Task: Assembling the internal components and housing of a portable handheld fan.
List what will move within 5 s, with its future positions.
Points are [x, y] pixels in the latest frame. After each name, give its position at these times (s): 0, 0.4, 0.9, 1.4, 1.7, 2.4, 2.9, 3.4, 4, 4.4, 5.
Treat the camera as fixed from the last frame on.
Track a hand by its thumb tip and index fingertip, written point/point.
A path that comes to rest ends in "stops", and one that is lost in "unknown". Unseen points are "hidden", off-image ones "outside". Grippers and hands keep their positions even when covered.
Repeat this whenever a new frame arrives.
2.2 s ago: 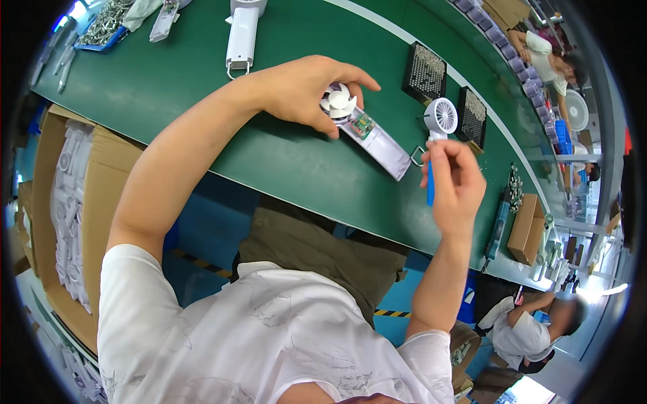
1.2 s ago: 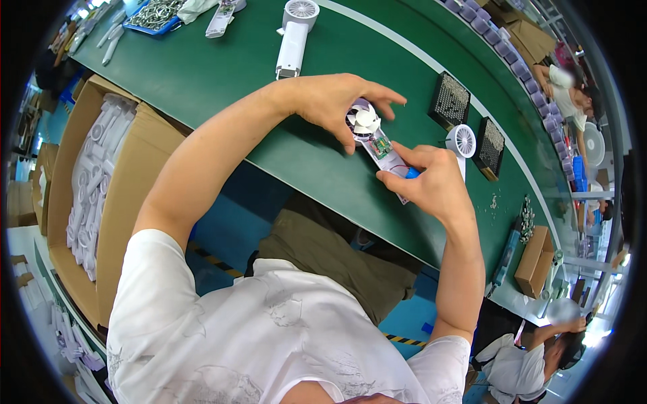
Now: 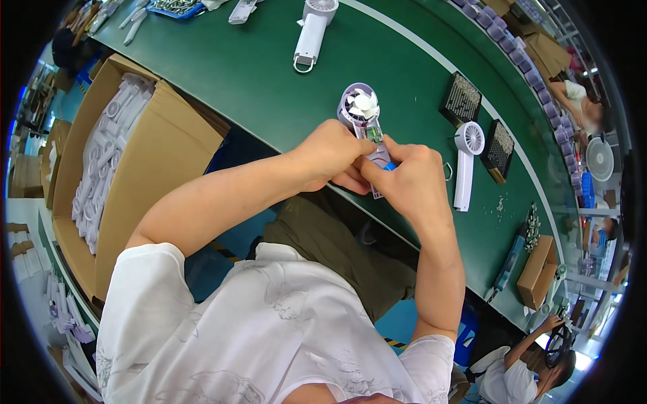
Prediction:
blue cylindrical battery: [389, 168] [386, 170] [386, 172] [421, 176] [425, 176] [412, 143] [413, 141] [411, 140] [413, 140] [411, 137] [403, 153]
left hand: [375, 145]/[373, 158] [369, 148]/[373, 163] [370, 143]/[372, 166] [370, 146]/[371, 166] [372, 147]/[373, 168] [376, 144]/[379, 166] [377, 147]/[381, 166] [378, 146]/[381, 166] [376, 158]/[381, 172] [376, 158]/[381, 172] [378, 145]/[382, 166]
right hand: [372, 162]/[385, 147] [369, 162]/[382, 157] [364, 164]/[377, 155] [400, 140]/[395, 144] [401, 142]/[397, 141] [388, 135]/[393, 139] [390, 135]/[399, 137] [391, 136]/[397, 135] [393, 137]/[400, 136] [391, 137]/[398, 137] [395, 156]/[396, 126]

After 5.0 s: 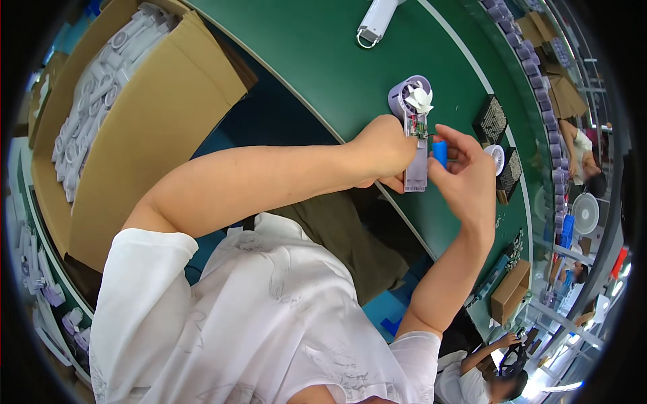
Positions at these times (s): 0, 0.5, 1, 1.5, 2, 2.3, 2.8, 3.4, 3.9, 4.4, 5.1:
blue cylindrical battery: [440, 157] [440, 165] [442, 169] [429, 167] [423, 168] [421, 168] [424, 161] stops
right hand: [433, 157]/[439, 129] [431, 162]/[441, 143] [435, 163]/[441, 142] [423, 157]/[430, 144] [418, 164]/[432, 150] [418, 170]/[429, 155] [426, 163]/[433, 151] [426, 164]/[431, 154] [423, 160]/[429, 152] [420, 165]/[424, 149] [427, 169]/[427, 147]

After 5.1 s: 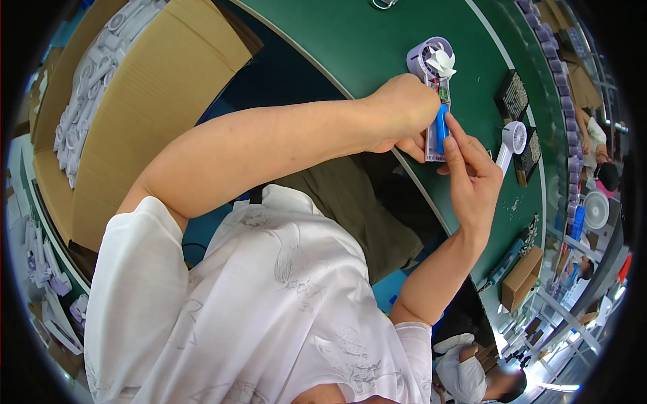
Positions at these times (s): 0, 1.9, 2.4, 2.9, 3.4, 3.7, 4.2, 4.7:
right hand: [447, 140]/[447, 117] [445, 132]/[446, 121] [447, 98]/[449, 108] [446, 104]/[448, 109] [450, 107]/[449, 108] [447, 109]/[446, 108] [451, 117]/[446, 111] [451, 114]/[444, 109]

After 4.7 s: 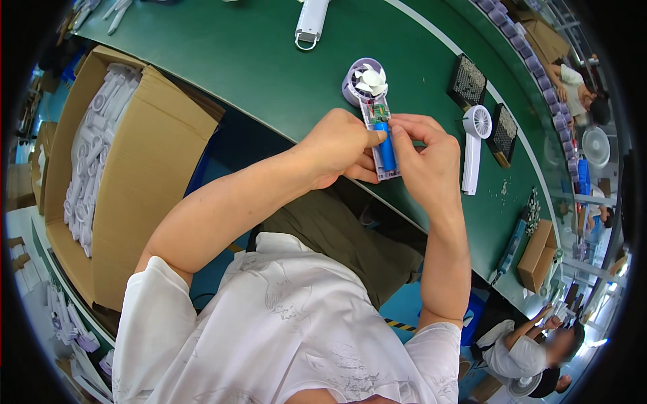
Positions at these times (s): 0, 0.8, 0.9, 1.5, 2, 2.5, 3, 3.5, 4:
right hand: [400, 127]/[394, 123] [396, 125]/[391, 120] [394, 129]/[390, 123] [370, 105]/[394, 100] [377, 102]/[391, 99] [408, 108]/[397, 94] [405, 115]/[385, 102] [386, 147]/[403, 120] [371, 156]/[391, 131]

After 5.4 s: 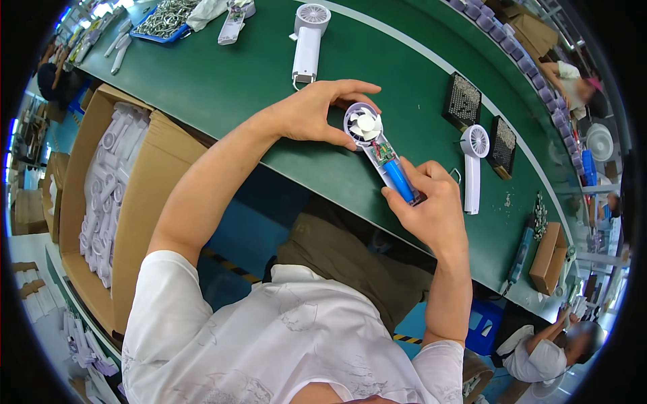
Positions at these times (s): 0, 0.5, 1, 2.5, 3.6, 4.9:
open lilac fan body with blades and circuit board: [381, 151] [376, 153] [357, 145] [385, 158] [383, 162] [392, 157]
blue cylindrical battery: [398, 180] [394, 181] [370, 168] [400, 183] hidden [411, 185]
lilac fan cover with round grille: [473, 165] [473, 165] [463, 160] [405, 150] [396, 156] [419, 136]
left hand: [350, 149]/[383, 90] [342, 148]/[373, 94] [334, 140]/[353, 87] [358, 156]/[382, 96] [358, 153]/[385, 94] [363, 149]/[388, 90]
right hand: [392, 194]/[402, 164] [445, 173]/[457, 160] [447, 164]/[459, 165] [402, 164]/[416, 135] [397, 171]/[410, 143] [422, 158]/[434, 131]

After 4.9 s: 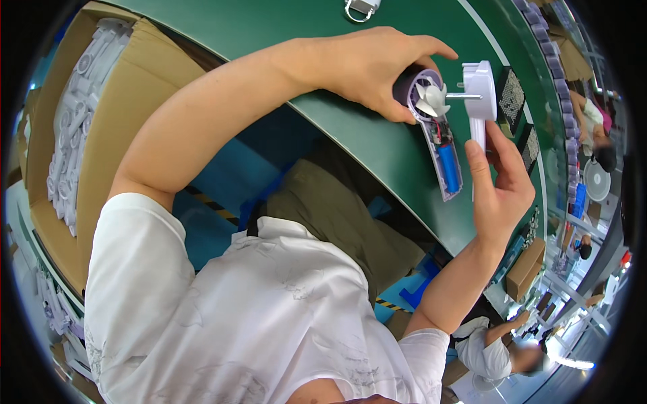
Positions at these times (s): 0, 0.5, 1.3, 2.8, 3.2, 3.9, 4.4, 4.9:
open lilac fan body with blades and circuit board: [437, 130] [436, 131] [430, 134] [432, 134] [425, 116] [427, 97] [429, 92] hidden
lilac fan cover with round grille: [479, 123] [481, 131] [452, 139] [443, 131] [443, 121] [445, 116] [437, 120] [433, 130]
left hand: [404, 110]/[455, 58] [400, 111]/[452, 58] [405, 113]/[454, 60] [387, 130]/[435, 63] [386, 133]/[429, 66] [408, 126]/[438, 67] [413, 125]/[440, 67] [390, 126]/[444, 82]
right hand: [470, 145]/[489, 122] [471, 151]/[491, 129] [441, 150]/[465, 126] [398, 157]/[459, 131] [423, 126]/[453, 112] [437, 120]/[443, 100] [409, 119]/[445, 102] [416, 141]/[456, 92]

